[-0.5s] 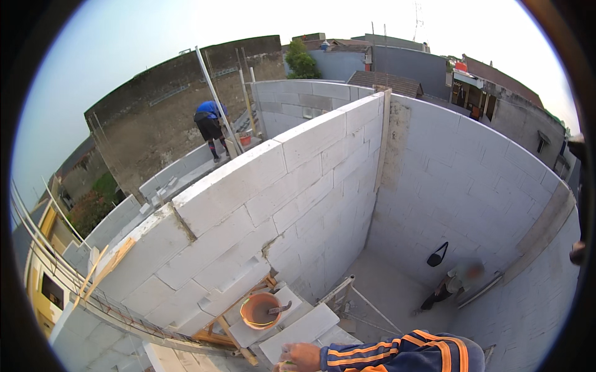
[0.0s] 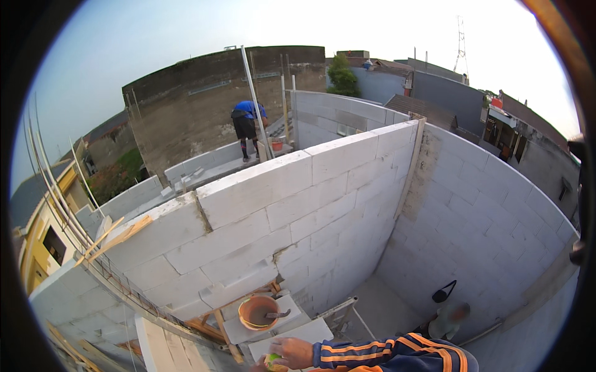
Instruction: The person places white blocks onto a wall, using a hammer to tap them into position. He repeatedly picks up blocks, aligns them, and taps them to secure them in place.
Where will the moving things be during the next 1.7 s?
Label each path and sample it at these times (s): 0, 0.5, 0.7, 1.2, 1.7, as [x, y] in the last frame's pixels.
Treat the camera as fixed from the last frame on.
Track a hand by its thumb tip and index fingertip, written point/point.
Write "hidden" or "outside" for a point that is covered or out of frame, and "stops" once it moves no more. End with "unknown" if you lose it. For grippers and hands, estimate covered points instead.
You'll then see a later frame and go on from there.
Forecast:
small green and yellow drink cup: [274, 362] [269, 368] [266, 370] [268, 370] [262, 368]
left hand: [284, 365]/[267, 355] outside/[264, 364] outside/[260, 367] outside/[261, 367] outside/[259, 361]
right hand: [274, 361]/[273, 353] [273, 365]/[272, 357] [270, 368]/[270, 359] [276, 369]/[267, 364] [275, 368]/[263, 365]

